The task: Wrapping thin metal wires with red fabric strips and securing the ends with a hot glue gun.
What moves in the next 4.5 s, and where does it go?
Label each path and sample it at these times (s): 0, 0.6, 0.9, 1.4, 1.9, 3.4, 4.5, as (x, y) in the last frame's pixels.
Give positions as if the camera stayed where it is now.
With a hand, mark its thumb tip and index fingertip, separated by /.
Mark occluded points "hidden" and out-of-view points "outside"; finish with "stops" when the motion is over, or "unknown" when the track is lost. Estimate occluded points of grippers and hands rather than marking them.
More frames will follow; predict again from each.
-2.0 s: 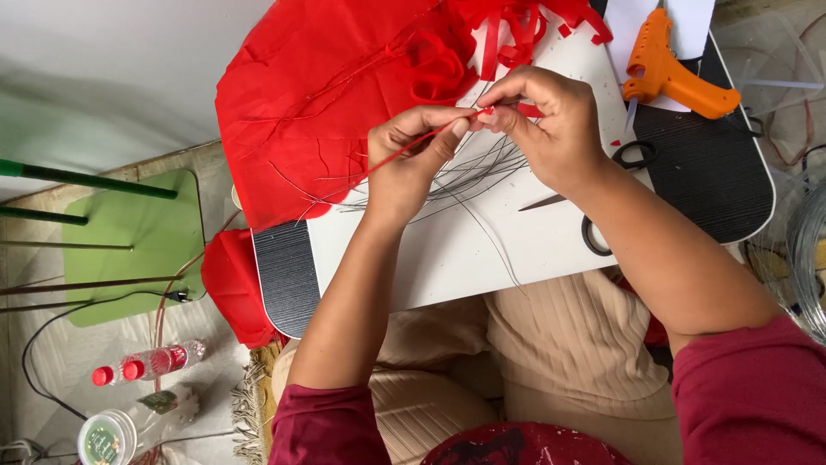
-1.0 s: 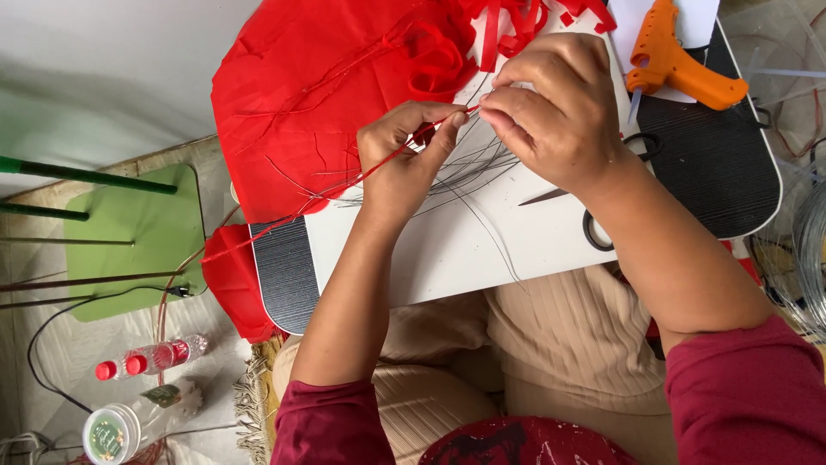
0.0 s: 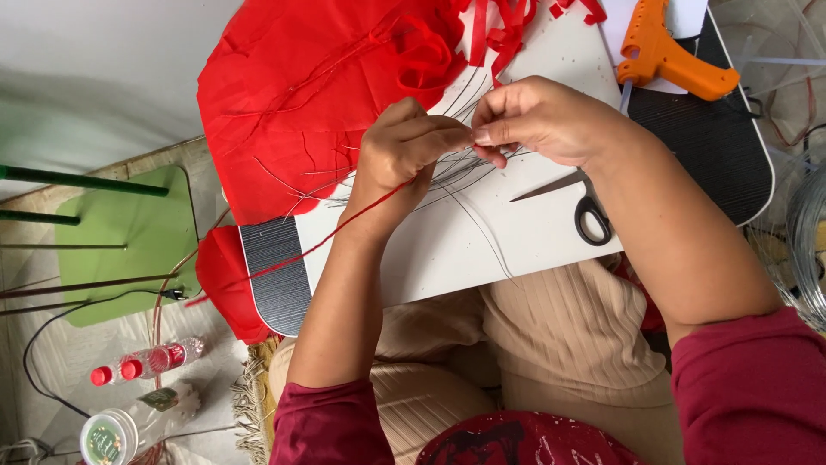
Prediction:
red-wrapped wire: (361, 212) (358, 128) (393, 99) (368, 116) (403, 102) (356, 100) (339, 98)
left hand: (432, 128)/(473, 134) (431, 99)/(432, 105) (442, 107)/(438, 108) (441, 107)/(449, 112) (443, 103)/(438, 108) (423, 98)/(433, 100) (411, 93)/(413, 65)
right hand: (477, 137)/(475, 142) (462, 103)/(467, 106) (465, 113)/(462, 116) (470, 122)/(468, 129) (463, 101)/(469, 109) (456, 106)/(459, 93) (459, 101)/(476, 115)

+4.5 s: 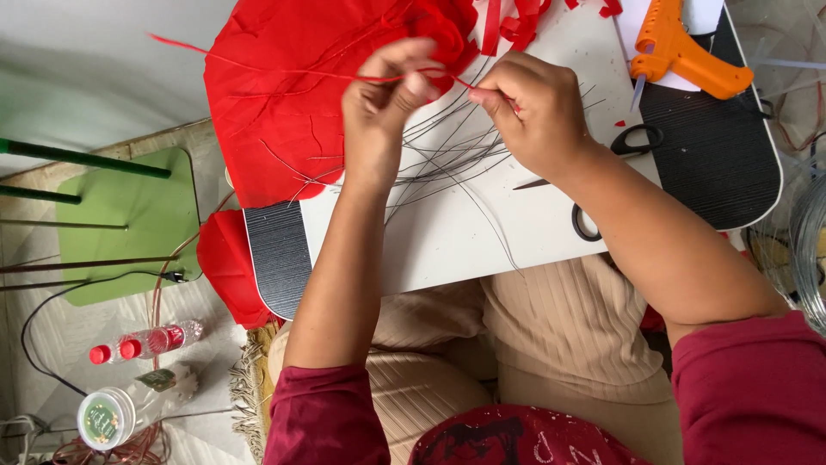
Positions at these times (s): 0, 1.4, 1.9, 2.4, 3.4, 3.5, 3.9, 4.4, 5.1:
red-wrapped wire: (351, 78) (360, 120) (372, 65) (358, 59) (371, 67) (367, 64) (358, 49) (287, 137) hidden
left hand: (425, 74)/(428, 46) (256, 60)/(301, 63) (407, 66)/(418, 71) (391, 61)/(405, 62) (317, 45)/(315, 16) (278, 49)/(290, 25) (249, 53)/(278, 29) (280, 54)/(299, 27) (298, 43)/(352, 38)
right hand: (473, 85)/(490, 100) (450, 162)/(458, 183) (463, 110)/(462, 117) (449, 105)/(442, 94) (471, 99)/(475, 108) (484, 88)/(487, 91) (505, 60)/(501, 65) (497, 55)/(488, 49) (553, 53)/(517, 55)

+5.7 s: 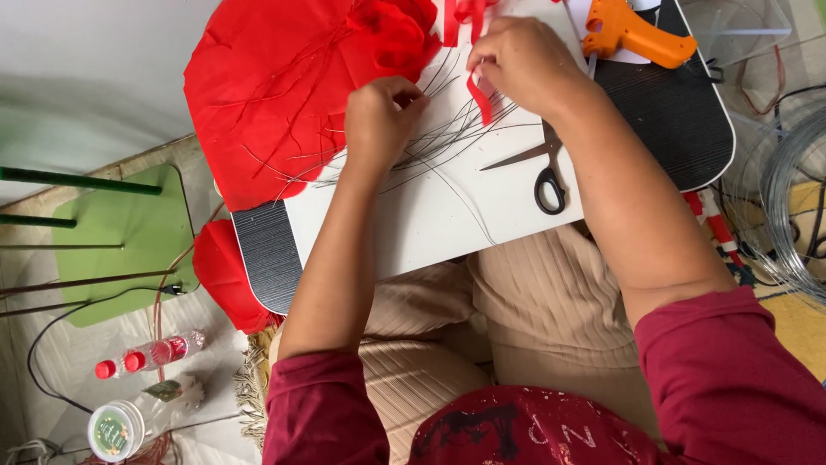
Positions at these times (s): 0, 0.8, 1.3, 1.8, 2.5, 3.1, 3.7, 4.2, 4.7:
thin metal wire: hidden (460, 158) (437, 145) (435, 138) (467, 172) (459, 169) (450, 158) stops
orange hot glue gun: (622, 26) (622, 26) (614, 11) outside (608, 13) (563, 38) (584, 82) stops
left hand: (423, 101)/(420, 102) (462, 112)/(466, 118) (440, 94)/(445, 71) (429, 87)/(434, 65) (452, 145)/(456, 156) (459, 139)/(463, 138) (458, 127)/(461, 117) stops
right hand: (486, 64)/(471, 69) (445, 81)/(440, 91) (640, 51)/(654, 4) outside (572, 63)/(602, 34) (533, 87)/(557, 60) (559, 131)/(540, 127) (558, 125)/(544, 130) (557, 124)/(545, 133)

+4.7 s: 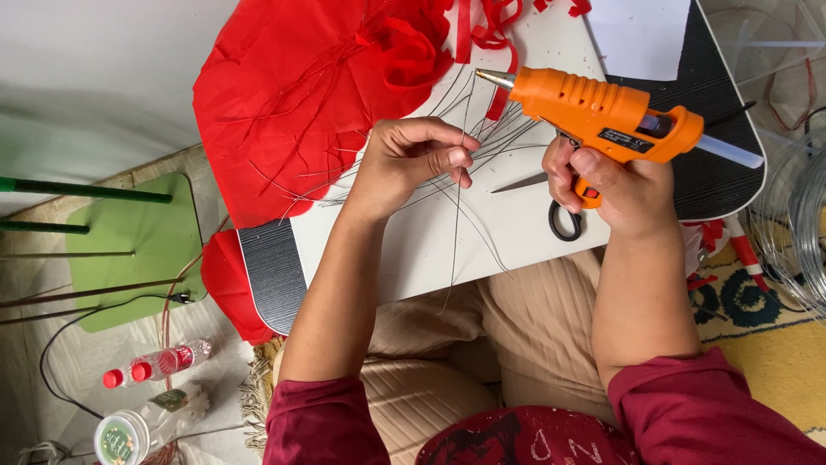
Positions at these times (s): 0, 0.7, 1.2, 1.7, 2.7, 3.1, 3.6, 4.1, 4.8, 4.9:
thin metal wire: (460, 191) (460, 191) (458, 191) (458, 192) (375, 166) (374, 167) (375, 164) (340, 158) (385, 160) (397, 171)
orange hot glue gun: (604, 118) (603, 118) (599, 122) (612, 125) (631, 35) (628, 27) stops
long red fabric strip: hidden hidden hidden hidden hidden (506, 98) (495, 104) (460, 62) (456, 56) (476, 52)
left hand: (467, 160)/(470, 149) (468, 161)/(471, 149) (465, 158)/(471, 147) (465, 157)/(472, 147) (374, 100)/(384, 72) (360, 82)/(370, 78) (362, 79)/(373, 72) (299, 73)/(313, 61) (366, 91)/(369, 74) (383, 98)/(385, 77)
right hand: (574, 156)/(561, 165) (573, 159)/(564, 169) (574, 159)/(565, 162) (585, 163)/(566, 163) (623, 47)/(659, 7) (491, 58)/(491, 62) (498, 117)/(498, 116) (480, 55)/(470, 49) (521, 25)/outside (498, 34)/(487, 20)

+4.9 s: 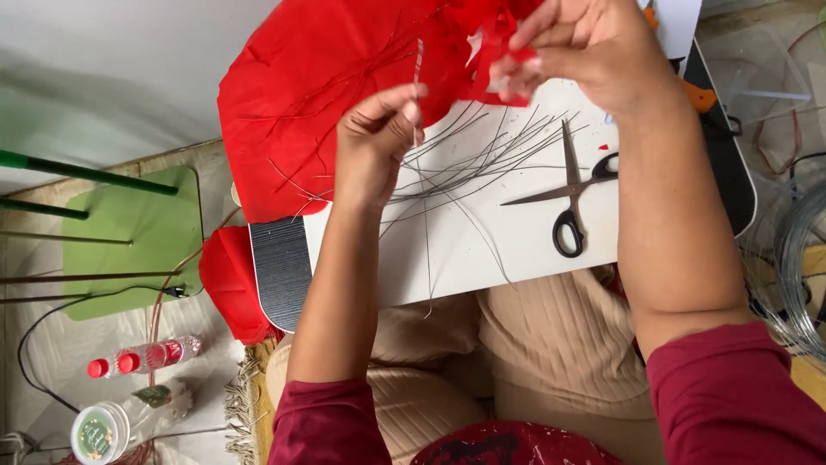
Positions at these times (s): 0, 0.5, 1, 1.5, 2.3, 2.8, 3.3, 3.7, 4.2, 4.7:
thin metal wire: (421, 178) (441, 180) (447, 176) (448, 179) (448, 185) (464, 190) (479, 201) (452, 219) (443, 152) (436, 105)
long red fabric strip: (506, 75) (529, 114) (533, 137) (537, 139) (531, 141) (536, 129) (489, 124) (478, 120) (441, 84) (413, 79)
left hand: (415, 109)/(418, 90) (456, 131)/(462, 112) (466, 138)/(475, 120) (468, 141)/(476, 125) (476, 154)/(484, 138) (478, 149)/(488, 132) (465, 126)/(457, 99) (448, 126)/(439, 100) (397, 102)/(387, 71) (405, 94)/(395, 69)
right hand: (527, 60)/(518, 47) (490, 86)/(500, 70) (489, 97)/(504, 78) (484, 98)/(503, 82) (491, 107)/(495, 108) (501, 95)/(495, 97) (472, 118)/(475, 118) (449, 118)/(461, 117) (478, 56)/(483, 56) (446, 111)/(437, 123)

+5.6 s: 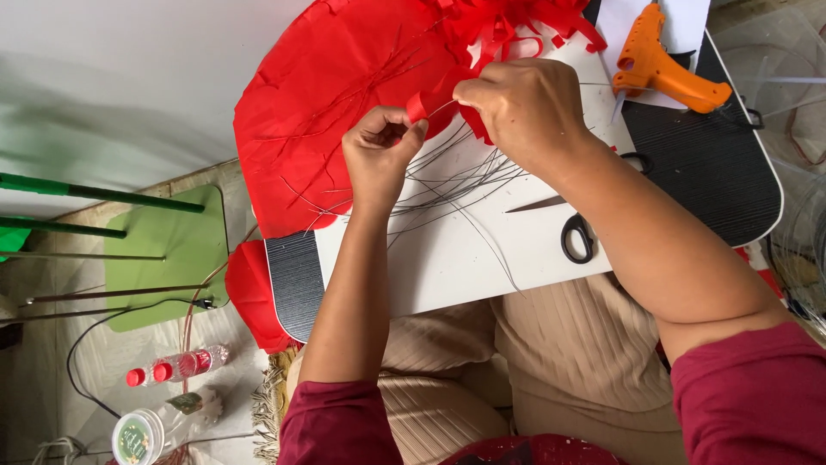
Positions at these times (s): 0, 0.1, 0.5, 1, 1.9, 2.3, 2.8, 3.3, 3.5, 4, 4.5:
thin metal wire: (452, 103) (451, 104) (456, 120) (451, 128) (442, 148) (440, 151) (375, 88) (434, 106) (432, 122) (435, 118) (398, 70)
long red fabric strip: (423, 106) (423, 106) (442, 108) (440, 111) (439, 136) (452, 117) (441, 102) (458, 148) (449, 153) (452, 161) (453, 142)
left hand: (423, 125)/(415, 128) (424, 124)/(417, 127) (424, 126)/(441, 132) (441, 131)/(434, 132) (434, 148)/(435, 148) (440, 141)/(442, 139) (370, 107)/(373, 108) (414, 118)/(413, 121) (425, 124)/(420, 124) (430, 126)/(433, 126) (369, 104)/(373, 106)
right hand: (499, 94)/(463, 98) (476, 91)/(458, 99) (444, 112)/(463, 119) (442, 125)/(455, 119) (458, 124)/(443, 112) (437, 122)/(443, 119) (532, 61)/(553, 77) (449, 101)/(457, 73) (434, 115)/(439, 116) (451, 103)/(451, 115) (686, 74)/(700, 27)

